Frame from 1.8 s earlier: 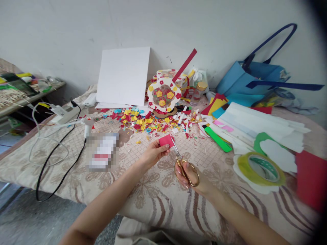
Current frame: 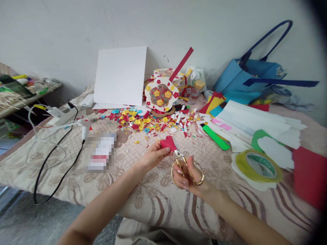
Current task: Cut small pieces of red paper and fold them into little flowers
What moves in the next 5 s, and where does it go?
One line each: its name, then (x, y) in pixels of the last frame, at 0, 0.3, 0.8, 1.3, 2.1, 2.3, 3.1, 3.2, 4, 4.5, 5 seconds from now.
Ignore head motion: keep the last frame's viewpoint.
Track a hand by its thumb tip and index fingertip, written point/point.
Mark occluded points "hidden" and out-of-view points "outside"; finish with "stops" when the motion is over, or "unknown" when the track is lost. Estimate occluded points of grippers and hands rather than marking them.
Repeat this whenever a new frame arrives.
gold-handled scissors: (181, 160) (181, 160) (182, 161) (181, 161) (182, 161) (183, 161) (188, 144) (185, 144) (194, 142) (196, 144) (196, 144)
small folded red paper: (169, 144) (169, 144) (168, 144) (169, 144) (169, 144) (169, 144) (171, 147) (173, 149) (172, 148) (178, 155) (178, 154)
left hand: (170, 149)/(170, 147) (171, 149)/(169, 147) (171, 149)/(169, 147) (170, 150)/(168, 148) (170, 150)/(168, 148) (171, 151)/(168, 149) (171, 152)/(167, 144) (172, 154)/(170, 145) (173, 153)/(174, 149) (175, 161)/(178, 156) (178, 161)/(181, 160)
right hand: (190, 155)/(181, 175) (191, 155)/(183, 175) (190, 156)/(184, 176) (190, 157)/(182, 176) (191, 157)/(185, 177) (191, 156)/(186, 176) (181, 148)/(182, 149) (179, 149)/(180, 150) (192, 147)/(195, 147) (184, 149)/(184, 153) (181, 150)/(183, 153)

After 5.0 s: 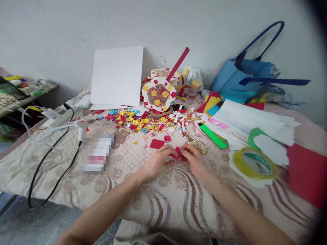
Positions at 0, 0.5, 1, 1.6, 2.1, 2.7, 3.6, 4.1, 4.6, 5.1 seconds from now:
left hand: (176, 160)/(179, 159) (174, 153)/(171, 153) (174, 151)/(170, 150) (173, 156)/(172, 154) (174, 153)/(169, 151) (174, 155)/(169, 149) (175, 153)/(171, 154) stops
right hand: (179, 150)/(181, 153) (177, 152)/(179, 155) (176, 153)/(176, 156) stops

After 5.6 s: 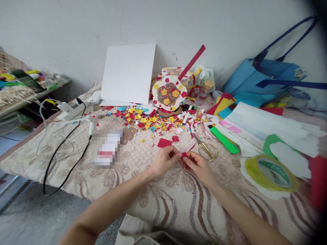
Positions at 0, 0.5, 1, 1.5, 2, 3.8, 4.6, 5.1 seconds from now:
gold-handled scissors: (203, 146) (203, 146) (203, 146) (203, 146) (203, 146) hidden (185, 164) (185, 164)
small folded red paper: (184, 155) (184, 155) (184, 155) (185, 154) (185, 155) (179, 147) (176, 144) (177, 144)
left hand: (182, 154)/(179, 159) (183, 156)/(179, 159) (183, 153)/(180, 157) (185, 157)/(180, 158) (184, 153)/(179, 157) (178, 146)/(175, 150) (176, 143)/(173, 147) (176, 144)/(173, 147)

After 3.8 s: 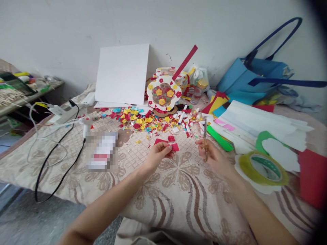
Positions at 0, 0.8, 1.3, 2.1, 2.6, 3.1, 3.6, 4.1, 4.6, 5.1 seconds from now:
gold-handled scissors: hidden (180, 164) (180, 164) (180, 164) (179, 163) (193, 147) (196, 145) stops
small folded red paper: (174, 147) (171, 144) (171, 144) (172, 144) (170, 144) (171, 149) (180, 158) (179, 161) stops
small red paper offcut: hidden hidden hidden hidden (174, 144) (171, 152) stops
left hand: (173, 146)/(171, 150) (170, 144)/(168, 147) (170, 144)/(168, 147) (171, 144)/(168, 147) (170, 144)/(168, 147) (174, 147)/(171, 151) (181, 158)/(180, 163) (142, 162)/(140, 155) (91, 188)/(94, 183) (93, 187)/(99, 181)

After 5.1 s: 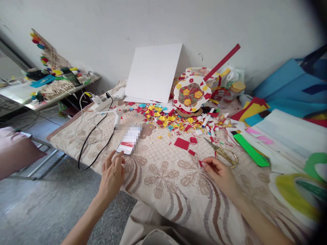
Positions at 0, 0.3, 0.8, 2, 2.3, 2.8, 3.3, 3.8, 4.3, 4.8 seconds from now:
small folded red paper: (201, 163) (201, 163) (202, 163) (205, 160) (207, 159) (206, 160) (206, 160) (207, 157) stops
left hand: (121, 167)/(125, 164) (124, 157)/(122, 150) (138, 138)/(130, 129) (200, 188)/(203, 173) (206, 156)/(204, 153) (209, 159)/(204, 161) (198, 161)/(203, 159) (207, 158)/(205, 158) (208, 158)/(204, 158) (210, 160)/(203, 158)
right hand: (204, 164)/(203, 165) (204, 164)/(202, 164) (205, 164)/(203, 165) (208, 160)/(206, 161) (210, 159)/(209, 161) (208, 159)/(209, 163) (212, 160)/(207, 158) (210, 160)/(209, 159) (211, 159)/(211, 160) (210, 159)/(211, 161)

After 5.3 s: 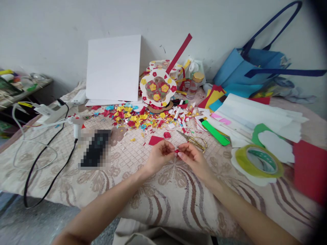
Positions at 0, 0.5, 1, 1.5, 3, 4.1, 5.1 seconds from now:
left hand: (179, 155)/(173, 149) (178, 154)/(176, 154) (180, 156)/(176, 154) (179, 156)/(175, 155) (177, 153)/(172, 148) (174, 145)/(176, 155) (178, 153)/(175, 152)

